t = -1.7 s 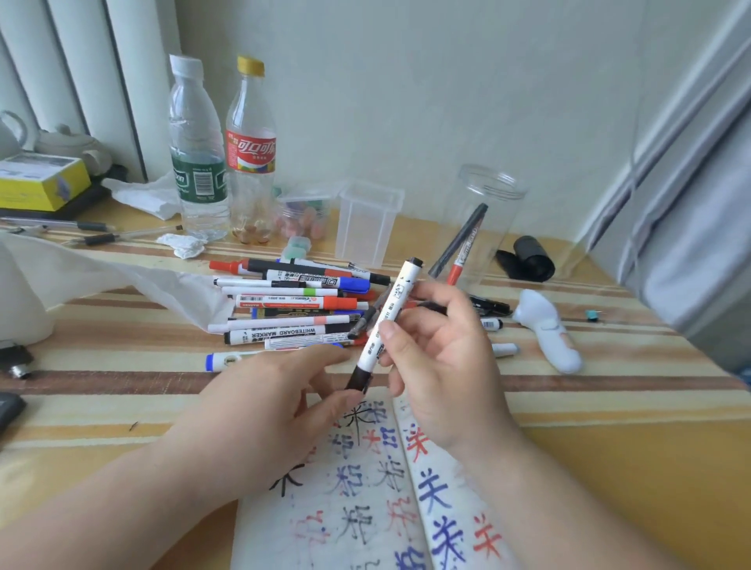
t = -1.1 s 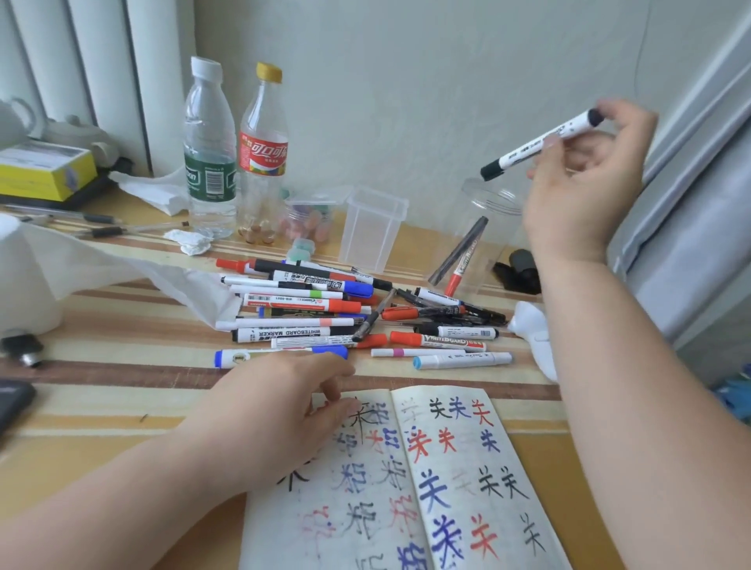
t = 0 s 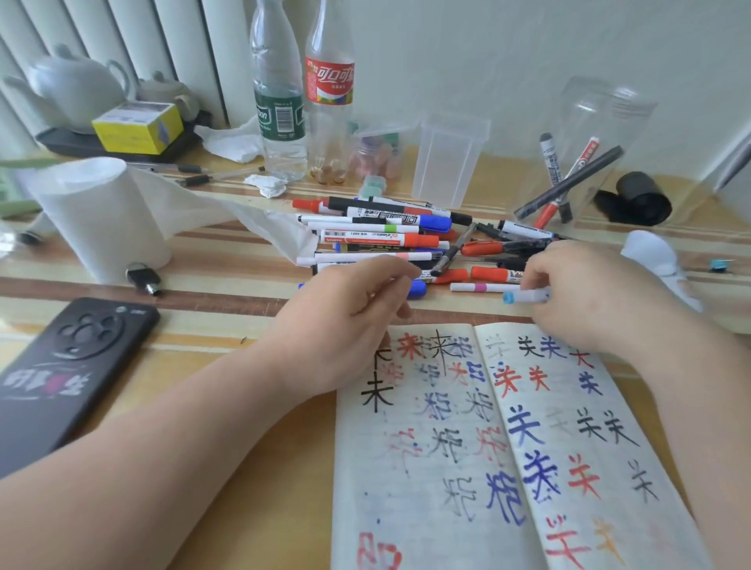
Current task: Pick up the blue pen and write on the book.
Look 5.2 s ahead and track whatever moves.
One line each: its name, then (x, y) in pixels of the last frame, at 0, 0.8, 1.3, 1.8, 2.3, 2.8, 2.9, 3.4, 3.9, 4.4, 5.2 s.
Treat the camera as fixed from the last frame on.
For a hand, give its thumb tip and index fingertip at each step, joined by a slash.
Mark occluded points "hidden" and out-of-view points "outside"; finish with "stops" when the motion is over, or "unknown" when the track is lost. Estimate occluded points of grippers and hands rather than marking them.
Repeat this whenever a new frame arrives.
white marker with light blue ends: (537, 295) (496, 335) (484, 290) (515, 268) (525, 275) (483, 324) (479, 322) (480, 317) (487, 320) (496, 315) (490, 324)
left hand: (399, 280)/(420, 279) (427, 282)/(421, 293) (441, 321)/(429, 312) (446, 298)/(407, 337) (474, 302)/(426, 339) (408, 267)/(410, 311) (410, 273)/(410, 315) (411, 277)/(399, 322) (409, 268)/(408, 324) (412, 268)/(411, 324) (408, 283)/(405, 317)
right hand: (544, 302)/(526, 299) (443, 306)/(415, 312) (438, 286)/(458, 296) (476, 269)/(466, 305) (505, 245)/(489, 283) (443, 351)/(429, 350) (436, 355)/(429, 351) (430, 341)/(442, 346) (427, 347)/(443, 347) (439, 345)/(456, 343) (439, 351)/(446, 350)

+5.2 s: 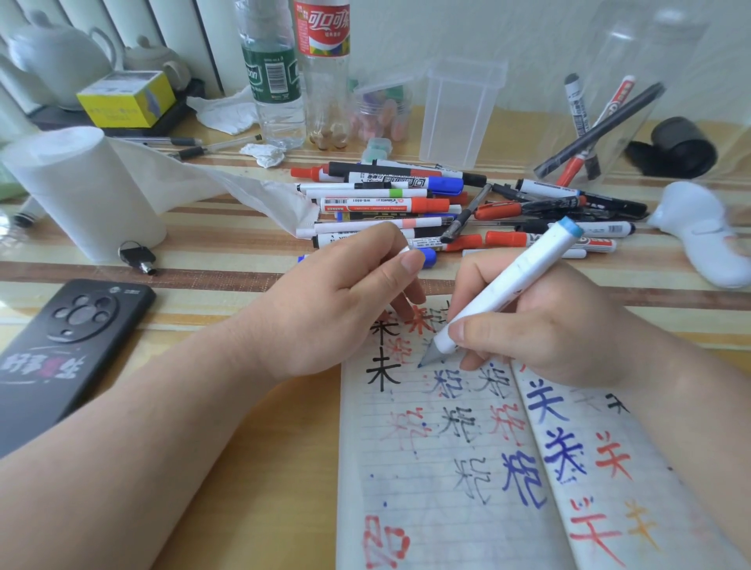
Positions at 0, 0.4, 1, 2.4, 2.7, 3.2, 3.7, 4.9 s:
white marker with light blue ends: (506, 288) (512, 282) (508, 280) (560, 236) (521, 246) (486, 313) (565, 241) (498, 290)
left hand: (413, 249)/(412, 287) (413, 249)/(407, 285) (410, 252)/(404, 286) (441, 294)/(436, 287) (440, 291)/(423, 306) (421, 214)/(424, 236) (462, 268)/(450, 290) (420, 239)/(394, 290)
right hand: (449, 324)/(458, 322) (459, 326)/(470, 321) (448, 308)/(461, 309) (492, 257)/(493, 265) (469, 269)/(474, 279) (457, 301)/(470, 332) (488, 257)/(463, 253) (438, 322)/(453, 323)

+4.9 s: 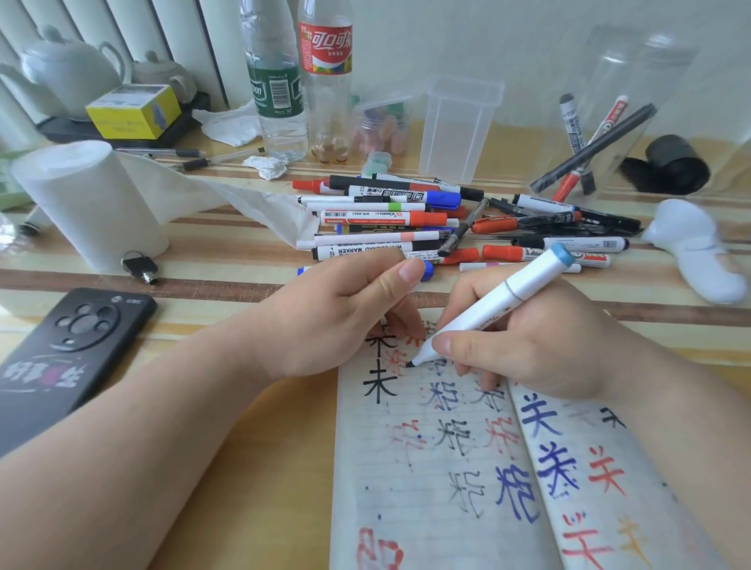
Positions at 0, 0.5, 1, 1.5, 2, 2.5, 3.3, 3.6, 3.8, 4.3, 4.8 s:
white marker with light blue ends: (493, 306) (504, 300) (510, 289) (500, 312) (508, 301) (578, 239) (513, 260) (505, 256) (505, 246) (455, 208) hidden
left hand: (417, 255)/(392, 303) (420, 261)/(407, 313) (418, 261)/(397, 309) (421, 261)/(407, 310) (413, 271)/(403, 307) (426, 296)/(422, 302) (440, 289)/(427, 279) (433, 274)/(419, 276) (435, 268)/(417, 277) (292, 115)/(306, 201) unknown
right hand: (435, 336)/(449, 337) (448, 335)/(461, 338) (451, 321)/(467, 328) (442, 349)/(456, 351) (451, 344)/(459, 343) (502, 261)/(506, 265) (501, 258)/(486, 265) (490, 251)/(492, 270) (489, 244)/(479, 268) (409, 250)/(424, 219) unknown

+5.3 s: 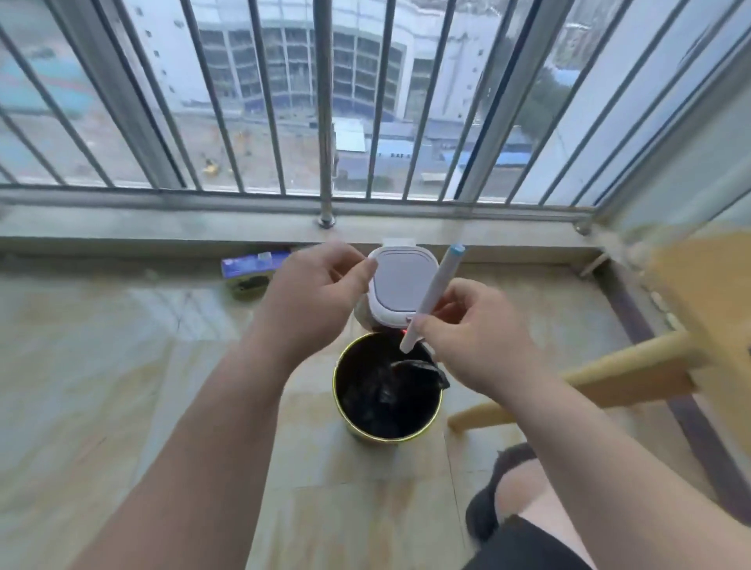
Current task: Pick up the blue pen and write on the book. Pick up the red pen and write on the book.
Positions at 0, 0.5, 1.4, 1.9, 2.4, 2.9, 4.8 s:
white marker with light blue ends: (432, 299) (367, 388) hidden hidden hidden hidden hidden
left hand: (371, 258)/(371, 279) (356, 282)/(355, 303) outside unknown
right hand: (420, 319)/(424, 319) (408, 337)/(417, 324) outside unknown

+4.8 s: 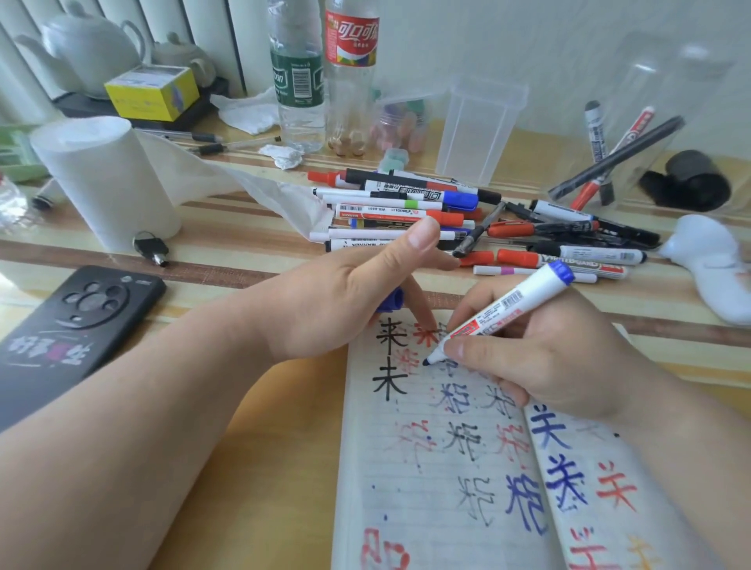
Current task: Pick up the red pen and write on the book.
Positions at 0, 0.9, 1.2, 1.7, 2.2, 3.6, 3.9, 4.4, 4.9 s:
blue whiteboard marker with gold label: (499, 313) (503, 311) (518, 306) (504, 326) (511, 314) (515, 328) (574, 277) (577, 274) (534, 276)
blue marker cap: (391, 301) (395, 313) (397, 314) (399, 314) (398, 314) (398, 313) (415, 287) (435, 308) (425, 271)
left hand: (422, 242)/(432, 274) (444, 227)/(471, 287) (459, 225)/(485, 300) (440, 237)/(484, 291) (451, 220)/(484, 289) (446, 237)/(465, 305) (404, 296)/(455, 261) (439, 322)/(460, 264) (467, 284)/(452, 280)
right hand: (444, 343)/(458, 339) (452, 346)/(474, 347) (456, 342)/(480, 341) (447, 362)/(465, 356) (447, 343)/(468, 339) (451, 374)/(476, 364) (507, 302)/(507, 300) (527, 289)/(529, 282) (524, 298)/(505, 261)

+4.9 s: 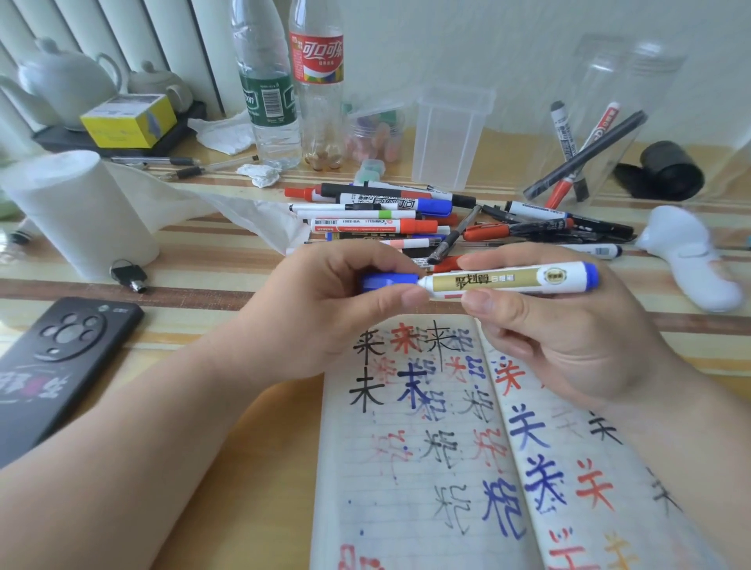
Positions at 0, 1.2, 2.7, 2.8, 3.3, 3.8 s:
blue whiteboard marker with gold label: (493, 280) (441, 320) (486, 240) (479, 261) (466, 277) (508, 220)
blue marker cap: (388, 282) (372, 318) (435, 292) (447, 320) (438, 335) (458, 287)
left hand: (430, 292)/(419, 288) (422, 265)/(410, 320) (469, 291)/(456, 261) (462, 270)/(462, 260) (440, 248)/(458, 220) (433, 231)/(442, 267)
right hand: (481, 303)/(462, 268) (441, 333)/(438, 307) (482, 234)/(499, 195) (484, 239)/(516, 175) (470, 256)/(492, 184) (514, 202)/(545, 141)

